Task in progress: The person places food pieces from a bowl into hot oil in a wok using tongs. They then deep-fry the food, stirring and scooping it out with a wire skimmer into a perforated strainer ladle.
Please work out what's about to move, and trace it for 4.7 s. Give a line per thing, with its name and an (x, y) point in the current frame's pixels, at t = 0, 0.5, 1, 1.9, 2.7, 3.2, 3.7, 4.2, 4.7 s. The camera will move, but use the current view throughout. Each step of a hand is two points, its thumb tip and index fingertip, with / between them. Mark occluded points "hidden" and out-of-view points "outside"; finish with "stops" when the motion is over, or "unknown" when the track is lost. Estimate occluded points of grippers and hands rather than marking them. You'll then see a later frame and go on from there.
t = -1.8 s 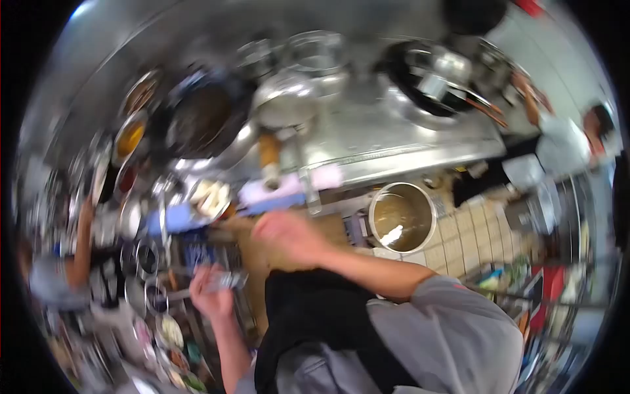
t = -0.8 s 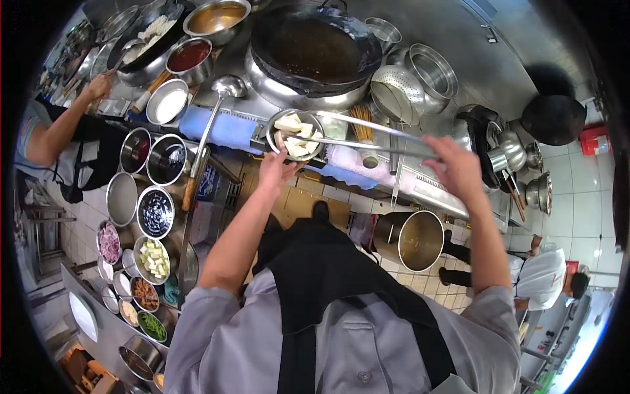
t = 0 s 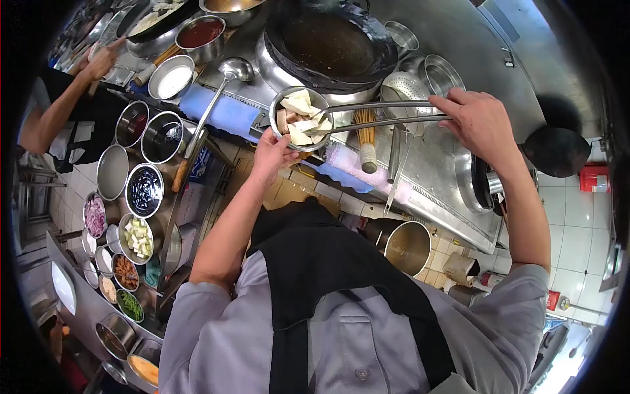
long metal tongs: (382, 113) (401, 43) (333, 15) (341, 55) (315, 36) (287, 79) (275, 74) (368, 40) (354, 46)
small steel food bowl: (301, 119) (276, 113) (227, 128) (245, 102) (214, 122) (217, 110) (221, 117) (226, 120) (225, 123)
pork belly chunks: (285, 120) (268, 117) (226, 129) (245, 102) (219, 117) (218, 106) (224, 109) (230, 113) (225, 117)
white tofu piece: (308, 125) (317, 39) (302, 45) hidden hidden hidden hidden hidden hidden
white tofu piece: hidden (276, 99) (238, 107) (244, 75) (279, 42) hidden hidden hidden hidden
white tofu piece: hidden hidden hidden hidden (222, 97) (225, 86) (201, 103) (286, 33) hidden
left hand: (289, 135)/(290, 130) (267, 132)/(269, 127) (231, 143)/(232, 140) (245, 120)/(246, 116) (223, 131)/(224, 128) (229, 125)/(228, 123) (232, 130)/(231, 131) (231, 131)/(231, 130) (237, 133)/(236, 130)
right hand: (449, 123)/(440, 101) (470, 70)/(466, 49) (406, 27)/(405, 10) (434, 71)/(428, 44) (405, 46)/(397, 18) (379, 84)/(367, 51) (365, 74)/(353, 47) (442, 62)/(442, 43) (435, 73)/(437, 52)

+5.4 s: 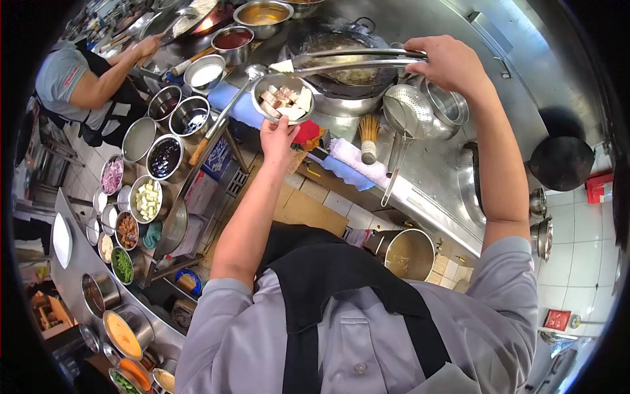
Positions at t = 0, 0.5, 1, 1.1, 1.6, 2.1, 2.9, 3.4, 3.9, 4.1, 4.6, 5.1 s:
long metal tongs: (354, 60) (387, 66) (311, 71) (311, 70) (317, 73) (358, 53) (288, 44) (308, 52) (378, 52) (386, 60) (321, 25) (319, 44)
small steel food bowl: (282, 99) (272, 103) (268, 99) (272, 97) (283, 94) (270, 96) (244, 82) (267, 77) (258, 95) (249, 100) (260, 66) (264, 63)
pork belly chunks: (280, 98) (268, 100) (259, 93) (263, 91) (273, 88) (264, 91) (236, 78) (257, 75) (252, 96) (241, 100) (255, 67) (259, 61)
white tofu piece: (282, 66) (348, 70) hidden hidden hidden hidden hidden hidden hidden hidden hidden hidden
white tofu piece: hidden hidden (274, 114) (275, 113) (269, 98) (313, 56) hidden hidden hidden hidden hidden hidden
white tofu piece: hidden hidden (256, 111) (259, 109) (271, 105) (262, 106) (239, 96) (244, 83) (333, 57) (353, 67) hidden hidden
left hand: (286, 116)/(284, 114) (259, 118)/(261, 119) (249, 103)/(247, 107) (251, 101)/(246, 106) (260, 96)/(262, 98) (250, 101)/(251, 102) (227, 98)/(231, 96) (246, 93)/(250, 93) (236, 104)/(239, 105) (225, 109)/(229, 111) (238, 80)/(241, 80) (239, 79)/(242, 79)
right hand: (416, 65)/(414, 49) (418, 76)/(421, 65) (383, 57)/(366, 39) (379, 53)/(364, 41) (386, 57)/(372, 45) (402, 57)/(400, 43) (350, 30)/(342, 10) (364, 38)/(358, 19) (421, 55)/(422, 45) (420, 66)/(425, 56) (396, 22)/outside (383, 55)/(377, 31)

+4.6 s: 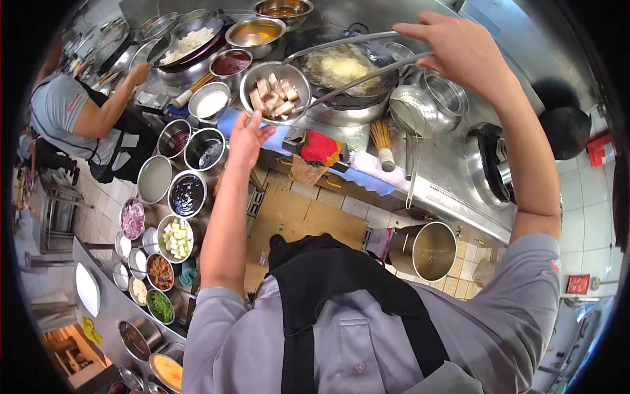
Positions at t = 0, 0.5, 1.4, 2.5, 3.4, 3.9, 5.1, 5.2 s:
long metal tongs: (354, 61) (349, 77) (463, 105) (437, 137) (240, 357) (274, 289) (292, 302) (291, 301)
small steel food bowl: (275, 94) (280, 89) (343, 58) (284, 101) outside stops
wire mesh skimmer: (408, 117) (408, 117) (408, 117) (408, 117) (408, 117) (408, 117) (373, 84) (369, 82)
pork belly chunks: (274, 97) (278, 91) (341, 63) hidden hidden hidden hidden hidden
left hand: (259, 112)/(262, 112) (261, 112)/(263, 111) (325, 53)/(324, 58) (264, 130)/(261, 132) (295, 388)/(282, 380) (298, 310)/(298, 316) (305, 324)/(300, 325) (306, 323)/(301, 324)
right hand: (424, 55)/(404, 25) (409, 83)/(403, 61) (488, 149)/(495, 134) (446, 193)/(436, 191) (295, 353)/(297, 352) (367, 250)/(361, 254) (443, 112)/(435, 104) (432, 118)/(424, 109)

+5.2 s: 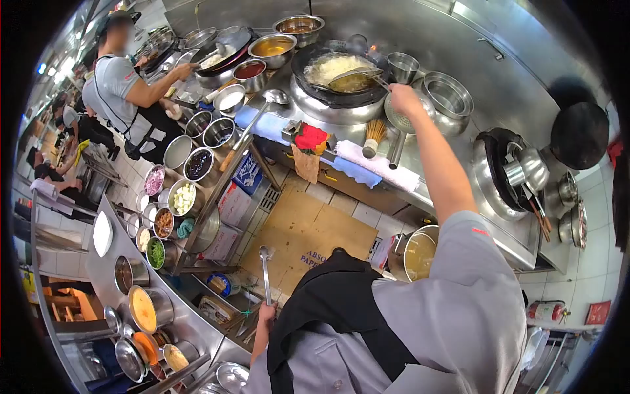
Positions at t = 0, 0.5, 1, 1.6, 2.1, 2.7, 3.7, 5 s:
long metal tongs: (266, 278) (266, 277) (264, 278) (260, 286) (238, 268) (318, 219) (416, 226) hidden
wire mesh skimmer: (354, 80) (358, 57) (369, 59) (345, 54) (347, 76) stops
left hand: (276, 303)/(272, 304) (282, 299)/(278, 302) (282, 300)/(280, 302) (277, 308)/(276, 312) (268, 293)/(264, 292) (304, 255)/(303, 259) (296, 240)/(295, 245) (254, 358)/(256, 352)
right hand: (398, 98)/(391, 92) (408, 89)/(406, 83) (373, 91)/(372, 90) (365, 83)/(366, 76) (311, 169)/(310, 166) (344, 229)/(348, 224) (431, 237)/(438, 246) (313, 222)/(315, 223)

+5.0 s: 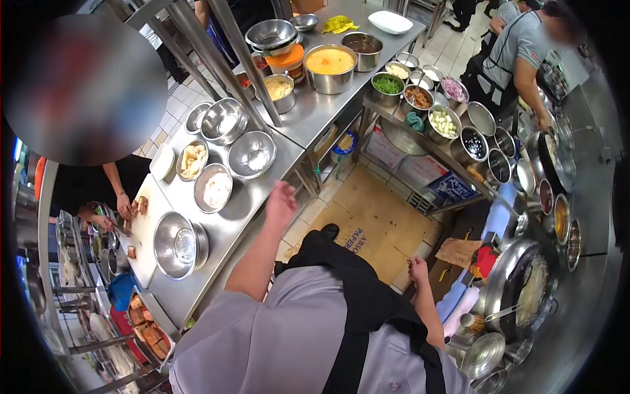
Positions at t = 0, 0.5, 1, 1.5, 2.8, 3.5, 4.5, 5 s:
small steel food bowl: (252, 155) (216, 131) hidden hidden hidden hidden hidden hidden
wire mesh skimmer: (530, 300) (530, 300) (530, 300) (536, 297) (533, 344) (534, 348) (534, 317) (531, 317)
left hand: (282, 183)/(288, 185) (216, 151)/(220, 151) (341, 219)/(340, 222) (404, 184)/(402, 185) (413, 197)/(412, 199) (405, 204)/(403, 204) (412, 190)/(410, 191) (385, 195)/(383, 196)
right hand: (410, 260)/(408, 262) (398, 301)/(397, 305) (397, 292)/(395, 294) (500, 319)/(502, 324) (513, 339)/(513, 345) (509, 353)/(510, 357) (531, 389)/(536, 381) (526, 389)/(530, 381)

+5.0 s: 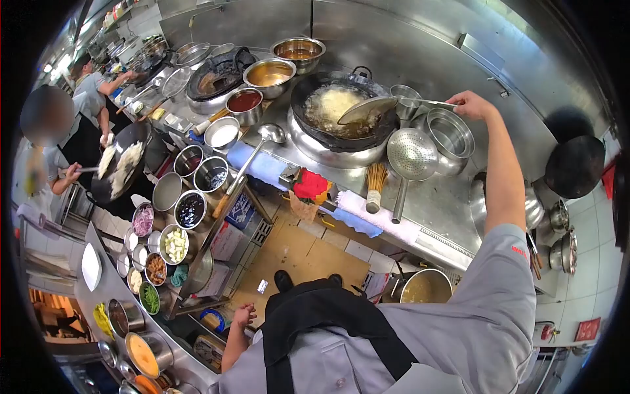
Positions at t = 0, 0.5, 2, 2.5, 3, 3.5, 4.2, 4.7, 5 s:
wire mesh skimmer: (367, 110) (372, 108) (336, 85) (344, 109) (443, 127) (434, 95) (448, 111) (487, 169) (468, 113)
left hand: (252, 304)/(253, 304) (254, 295)/(255, 293) (247, 283)/(248, 282) (250, 286)/(251, 287) (264, 274)/(265, 273) (258, 274)/(259, 273) (255, 281)/(255, 280) (257, 284)/(257, 284) (260, 278)/(260, 278)
right hand: (456, 112)/(447, 107) (460, 108)/(451, 102) (321, 122)/(324, 117) (374, 176)/(376, 167) (450, 207)/(450, 204) (436, 145)/(436, 142) (443, 170)/(446, 164) (471, 227)/(477, 218) (462, 192)/(466, 182)

